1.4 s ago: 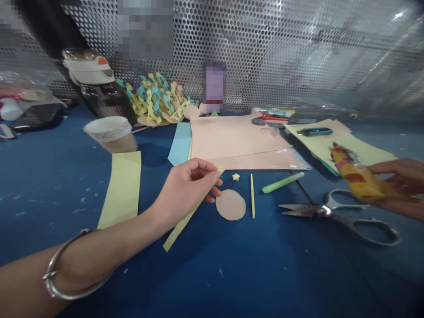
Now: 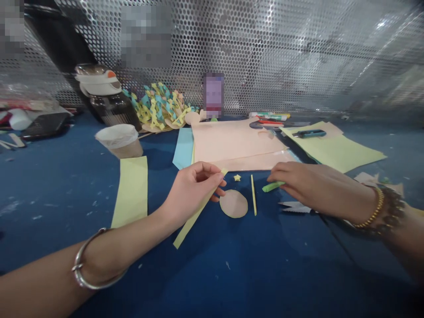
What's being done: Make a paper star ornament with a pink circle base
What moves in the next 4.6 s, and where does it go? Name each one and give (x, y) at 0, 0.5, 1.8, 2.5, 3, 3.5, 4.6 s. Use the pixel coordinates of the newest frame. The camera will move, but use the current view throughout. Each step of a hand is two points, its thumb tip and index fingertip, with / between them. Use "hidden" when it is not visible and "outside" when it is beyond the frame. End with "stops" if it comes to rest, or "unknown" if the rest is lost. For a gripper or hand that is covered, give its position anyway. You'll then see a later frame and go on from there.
narrow yellow paper strip: (198, 211) (206, 210) (294, 188) (283, 195) (283, 195) (280, 196) (279, 202)
thin yellow rolled paper stick: (254, 194) (254, 194) (248, 187) (244, 194) (242, 193) (241, 195) (243, 198)
left hand: (226, 174)/(220, 177) (232, 174)/(226, 176) (257, 176)/(255, 180) (251, 187)/(247, 185) (250, 186)/(244, 179) stops
right hand: (282, 182)/(270, 185) (235, 188)/(235, 186) (284, 161)/(295, 165) (260, 176)/(265, 182) (261, 176)/(265, 182) (258, 178)/(265, 184) (253, 181)/(261, 188)

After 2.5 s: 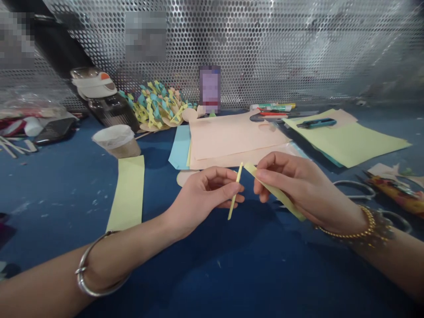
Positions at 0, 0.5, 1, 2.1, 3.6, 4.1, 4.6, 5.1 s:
narrow yellow paper strip: (276, 192) (276, 192) (274, 193) (273, 200) (271, 201) (270, 203) stops
right hand: (252, 172)/(258, 179) (253, 172)/(258, 178) (250, 174)/(258, 180) (245, 177)/(254, 185) (244, 180)/(246, 183) stops

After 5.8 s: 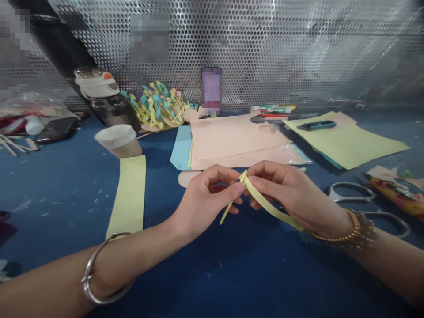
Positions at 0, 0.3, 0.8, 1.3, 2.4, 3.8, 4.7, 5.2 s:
narrow yellow paper strip: (270, 208) (270, 208) (270, 205) (273, 240) (194, 232) (196, 207) (288, 246) (195, 211)
left hand: (247, 185)/(241, 182) (247, 185)/(240, 182) (248, 185)/(239, 180) (243, 179)/(240, 181) (244, 177)/(243, 185) (246, 183)/(243, 188) (245, 179)/(242, 186) (245, 180)/(242, 186)
right hand: (246, 179)/(246, 184) (243, 181)/(245, 183) (243, 186)/(245, 185) (244, 182)/(246, 184) (244, 182)/(244, 185) (243, 188)/(247, 186) (243, 183)/(244, 186) (243, 184)/(245, 188)

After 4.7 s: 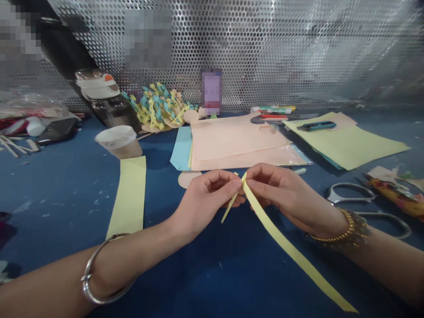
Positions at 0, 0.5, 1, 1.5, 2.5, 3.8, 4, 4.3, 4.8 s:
narrow yellow paper strip: (288, 247) (195, 212) (199, 215) (213, 235) (225, 153) (236, 174) stops
thin yellow rolled paper stick: (233, 199) (234, 199) (235, 198) (235, 182) (259, 153) (235, 172) stops
left hand: (245, 180)/(242, 187) (245, 181)/(242, 187) (248, 186)/(243, 185) (238, 175)/(232, 170) (210, 165)/(218, 147) (243, 182)/(236, 186) (245, 182)/(237, 187) (244, 182)/(236, 190) (237, 178)/(237, 190)
right hand: (243, 184)/(244, 186) (242, 185)/(245, 189) (243, 184)/(245, 187) (239, 189)/(239, 188) (253, 170)/(260, 170) (236, 201)/(241, 194) (237, 200)/(243, 197) (237, 199)/(244, 196) (238, 194)/(244, 193)

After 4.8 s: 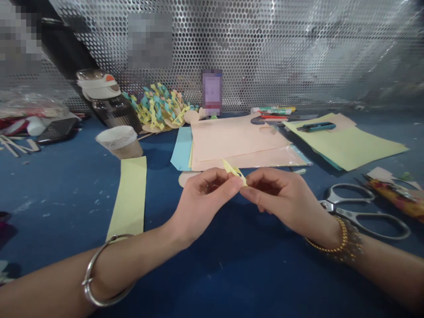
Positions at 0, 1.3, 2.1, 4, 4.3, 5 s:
narrow yellow paper strip: (238, 177) (248, 184) (247, 179) (250, 179) (249, 179) (246, 177)
left hand: (238, 178)/(238, 190) (239, 177)/(239, 182) (239, 177)/(240, 179) (241, 179)/(238, 182) (242, 179)/(238, 182) (236, 176)/(233, 179)
right hand: (239, 194)/(245, 193) (238, 200)/(245, 182) (244, 184)/(245, 188) unknown

